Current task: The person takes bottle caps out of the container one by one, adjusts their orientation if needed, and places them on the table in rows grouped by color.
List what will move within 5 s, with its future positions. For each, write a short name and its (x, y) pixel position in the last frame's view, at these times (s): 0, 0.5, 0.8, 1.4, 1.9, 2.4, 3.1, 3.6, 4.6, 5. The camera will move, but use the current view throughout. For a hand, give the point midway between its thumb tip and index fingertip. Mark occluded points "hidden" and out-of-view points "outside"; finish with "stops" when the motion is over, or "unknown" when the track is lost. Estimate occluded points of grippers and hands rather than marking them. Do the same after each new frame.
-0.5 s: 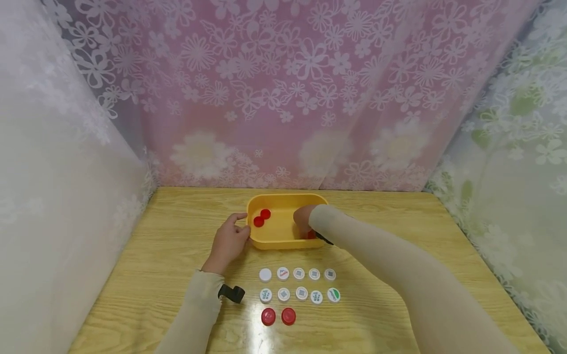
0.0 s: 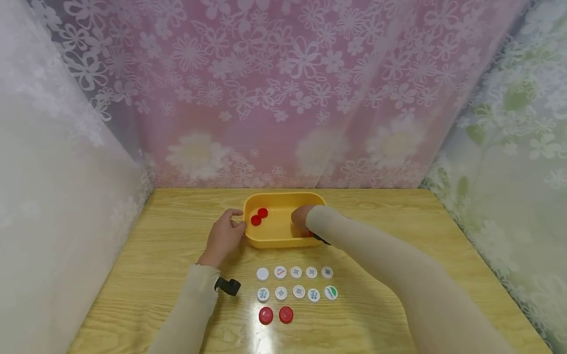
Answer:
red bottle cap: (302, 224) (296, 212) (304, 266) (304, 315) stops
red bottle cap: (256, 220) (256, 220) (256, 220) (256, 220) (256, 220) (256, 220) (256, 220) (259, 217) (309, 256) (325, 304)
right hand: (313, 230) (304, 219) (308, 268) (310, 316) (305, 281) (280, 213) (262, 221) (265, 220) (313, 261) (328, 307)

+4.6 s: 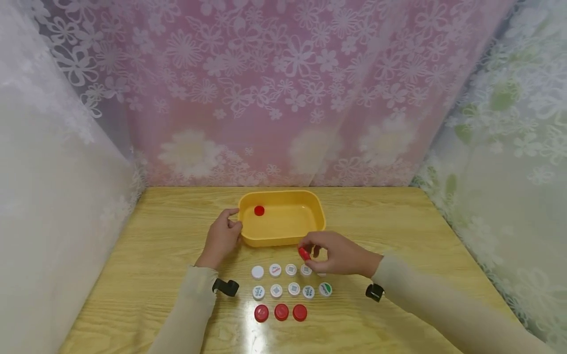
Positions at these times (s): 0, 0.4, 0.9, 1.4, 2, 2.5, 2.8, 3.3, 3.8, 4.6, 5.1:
red bottle cap: (304, 253) (320, 301) (318, 313) stops
red bottle cap: (259, 210) (259, 210) (259, 210) (259, 210) (259, 210) (259, 210) (259, 210) (255, 213) (255, 214) (266, 213) (323, 284)
right hand: (308, 258) (323, 303) (323, 316) (322, 314) (306, 233) (273, 209) (267, 214) (261, 214) (260, 214) (271, 217) (320, 279)

